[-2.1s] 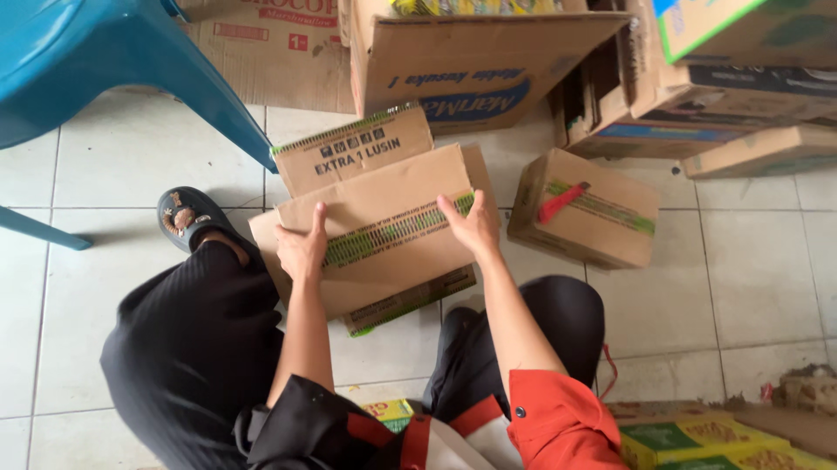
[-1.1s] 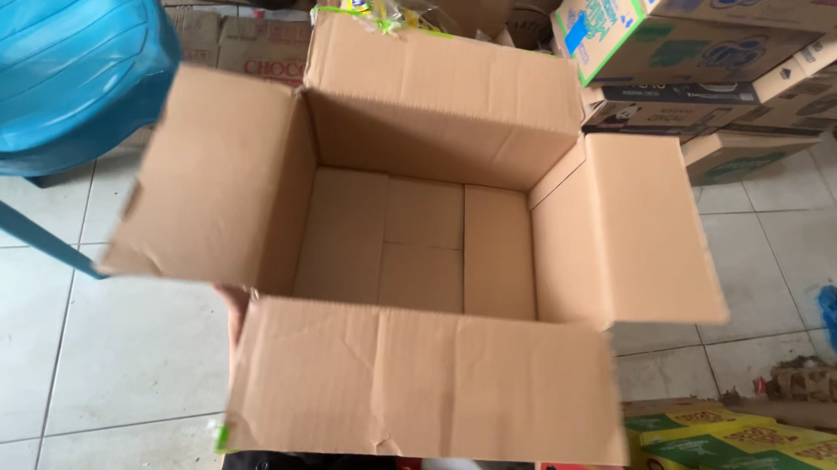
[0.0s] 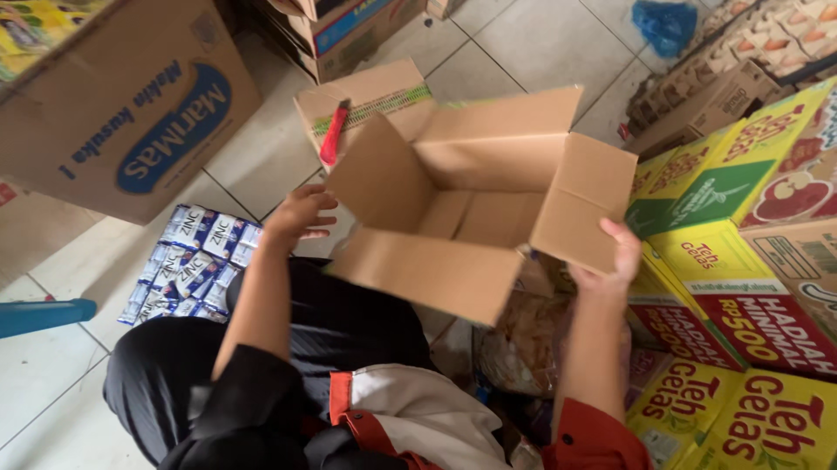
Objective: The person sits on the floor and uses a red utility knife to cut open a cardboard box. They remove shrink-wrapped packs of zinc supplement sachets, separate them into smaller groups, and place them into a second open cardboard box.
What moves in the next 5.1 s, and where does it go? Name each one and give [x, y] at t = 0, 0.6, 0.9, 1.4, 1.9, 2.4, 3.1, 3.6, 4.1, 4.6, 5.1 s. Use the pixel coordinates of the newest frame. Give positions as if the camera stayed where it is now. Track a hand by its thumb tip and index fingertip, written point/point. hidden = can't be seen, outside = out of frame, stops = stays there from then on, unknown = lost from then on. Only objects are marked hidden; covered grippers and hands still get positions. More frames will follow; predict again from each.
brown ZINC cardboard box: [477, 202] [450, 207] [439, 213] [438, 196] stops
stack of ZINC sachet sheets: [194, 261] [194, 261] [194, 261] [194, 261] [176, 268] [212, 267] [216, 268] [215, 269] [206, 266] [147, 205] [287, 321]
left hand: [331, 194]/[326, 188] [342, 217]/[335, 210] [351, 222]/[341, 203] [241, 230]/[222, 203] [204, 222]/[172, 229] [216, 271]/[236, 271] [194, 305]/[208, 289] [200, 301]/[214, 287] [192, 300]/[202, 289] [122, 248]/[131, 238] [279, 373]/[280, 360]
right hand: [610, 219]/[593, 188] [485, 278]/[483, 268] [465, 300]/[490, 292] [363, 210]/[378, 180] [223, 220]/[236, 202] [257, 228]/[297, 222] [242, 238]/[293, 243] [237, 238]/[252, 241] [218, 235]/[225, 224] [190, 170]/[196, 152] [355, 296]/[351, 278]

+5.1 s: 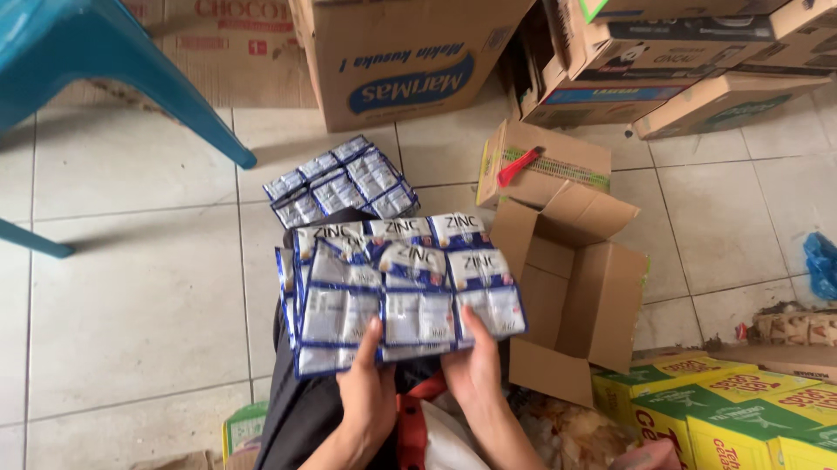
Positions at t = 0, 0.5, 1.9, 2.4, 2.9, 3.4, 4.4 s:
stack of ZINC sachet sheets: [399, 290] [401, 312] [415, 310] [413, 309] [404, 326] [405, 332] [404, 337]
left hand: [374, 327]/[367, 316] [372, 390]/[385, 392] [433, 237]/[409, 223] [425, 206]/[396, 202] [391, 239]/[382, 241] [424, 284]/[420, 227] [432, 310]/[447, 276]
right hand: [467, 311]/[465, 294] [526, 339]/[559, 311] [479, 239]/[501, 201] [443, 264]/[458, 228] [437, 262]/[445, 250] [448, 307]/[454, 245] [491, 312]/[480, 299]

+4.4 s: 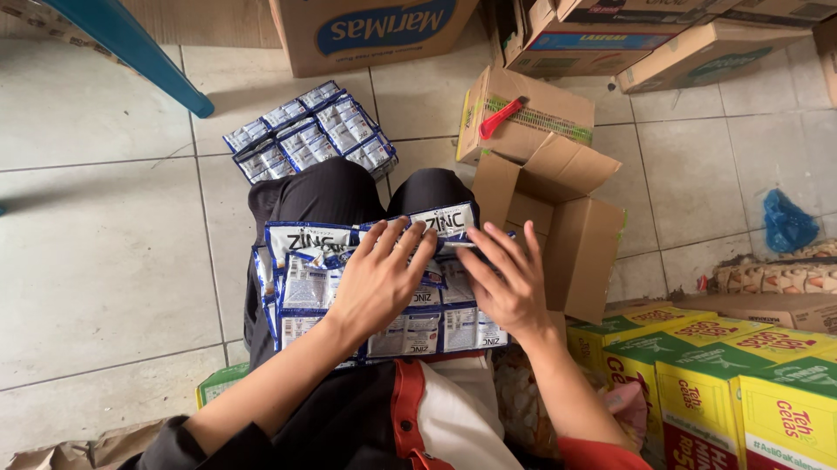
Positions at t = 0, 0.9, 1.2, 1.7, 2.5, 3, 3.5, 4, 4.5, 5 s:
stack of ZINC sachet sheets: [386, 290] [373, 289] [372, 291] [373, 294] [373, 302] [373, 302] [363, 307] [368, 298] [343, 291] [341, 304]
folded ZINC sachet strip: hidden hidden hidden hidden [457, 278] [462, 294] [443, 304] [412, 323] [426, 272] [433, 282]
left hand: [413, 264]/[429, 228] [406, 305]/[418, 279] [400, 331]/[419, 299] [378, 353]/[413, 326] [398, 266]/[386, 248] [386, 285]/[383, 278] [374, 281]/[369, 275] [370, 274]/[369, 272] [371, 249]/[348, 223] [377, 266]/[360, 226]
right hand: [473, 265]/[463, 251] [465, 315]/[447, 282] [460, 312]/[444, 297] [485, 347]/[479, 322] [490, 316]/[478, 277] [450, 349]/[480, 298] [423, 368]/[453, 312] [414, 374]/[440, 329] [434, 295]/[443, 244] [425, 271]/[424, 255]

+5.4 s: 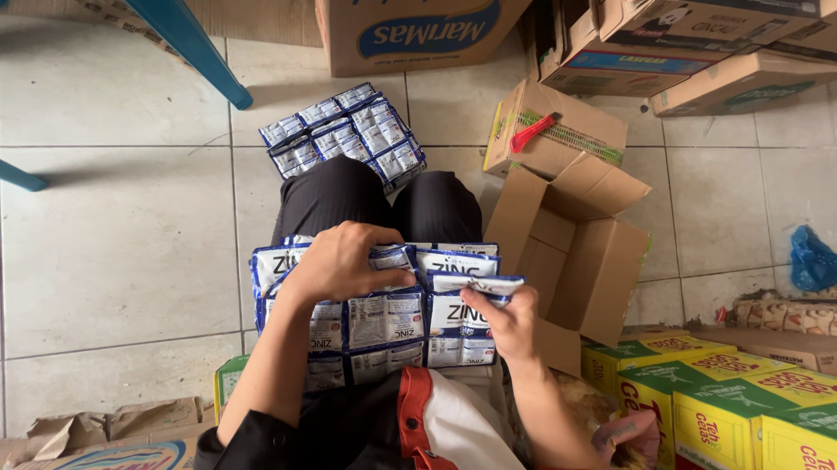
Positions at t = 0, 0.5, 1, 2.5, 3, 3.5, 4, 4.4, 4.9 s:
folded ZINC sachet strip: [466, 313] [498, 321] [638, 319] [515, 307] [518, 304] [519, 308] [533, 305] [540, 304] [540, 304]
left hand: [411, 280]/[397, 249] [408, 270]/[396, 232] [407, 277]/[391, 245] [428, 283]/[397, 255] [429, 283]/[400, 261] [432, 282]/[401, 254] [429, 287]/[402, 243] [373, 289]/[359, 239] [387, 312]/[397, 262]
right hand: [466, 295]/[468, 287] [506, 318]/[517, 308] [657, 317]/[675, 311] [529, 302]/[532, 309] [501, 287]/[505, 263] [497, 297]/[505, 275] [516, 296]/[522, 270] [503, 260]/[505, 233] [409, 312]/[407, 258]

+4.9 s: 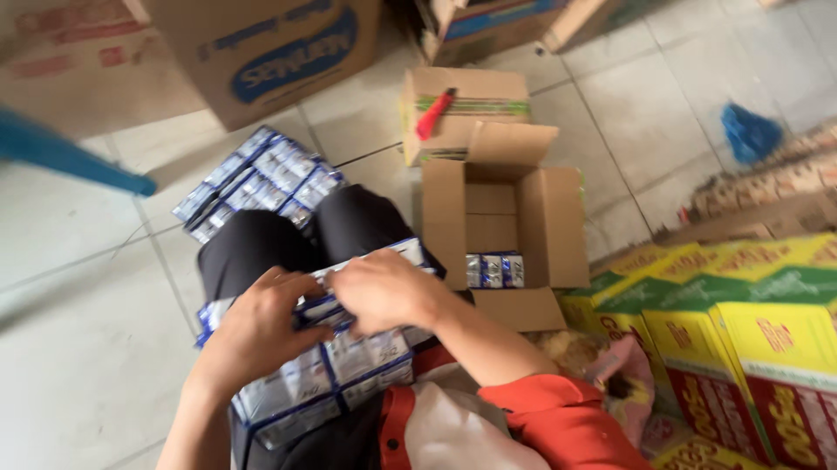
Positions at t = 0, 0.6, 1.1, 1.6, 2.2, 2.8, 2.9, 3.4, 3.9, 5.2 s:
stack of ZINC sachet sheets: [320, 346] [333, 338] [329, 332] [320, 300] stops
folded ZINC sachet strip: hidden hidden [382, 309] [402, 274] [373, 293] [386, 301] [387, 301] [398, 323] [406, 326] [410, 330]
folded ZINC sachet strip: hidden hidden [299, 355] [293, 343] [299, 333] [307, 343] [307, 342] [320, 367] [335, 360] [332, 361]
left hand: [328, 337]/[322, 286] [326, 328]/[313, 299] [314, 318]/[306, 295] [303, 293]/[290, 271] [355, 391]/[354, 362] [296, 309]/[235, 295] [300, 314]/[236, 299] [331, 349]/[319, 323] [328, 322]/[326, 308] [330, 346]/[306, 302]
right hand: [356, 328]/[338, 278] [350, 330]/[346, 287] [381, 286]/[348, 277] [400, 263]/[390, 233] [406, 351]/[375, 333] [370, 269]/[392, 215] [368, 275]/[392, 218] [391, 313]/[388, 277] [398, 298]/[402, 280] [413, 347]/[411, 289]

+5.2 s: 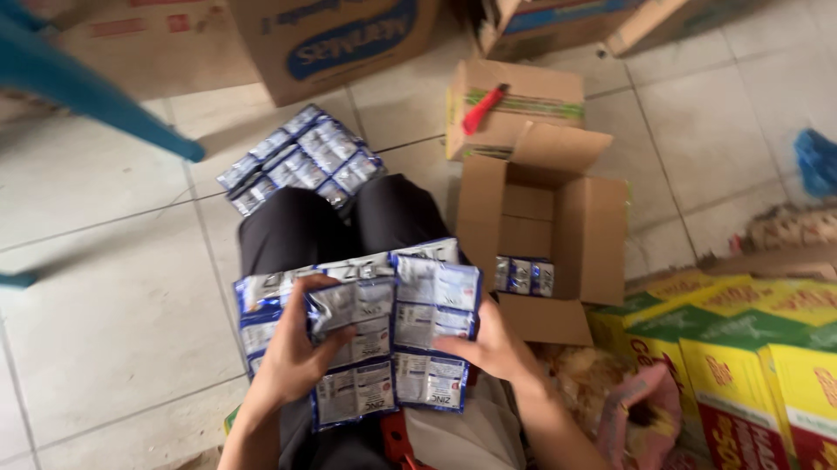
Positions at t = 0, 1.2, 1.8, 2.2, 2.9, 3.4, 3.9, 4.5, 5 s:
folded ZINC sachet strip: [433, 326] [528, 247] [518, 248] [520, 245] [545, 230] stops
folded ZINC sachet strip: [353, 346] [450, 243] [441, 247] [448, 242] [499, 259] [510, 255] [528, 204] stops
left hand: [353, 330]/[336, 284] [432, 240]/[404, 201] [422, 245]/[393, 213] [431, 239]/[400, 208] [504, 252]/[478, 203] [500, 279]/[496, 236] [507, 276]/[506, 244] [508, 268]/[508, 236] [516, 259]/[517, 232]
right hand: [434, 344]/[439, 285] [539, 240]/[536, 234] [509, 247]/[528, 263] [515, 248]/[529, 252] [501, 293]/[504, 262] [513, 253]/[512, 247] [519, 198]/[508, 202] [490, 216]/[489, 209] [500, 228]/[500, 220]

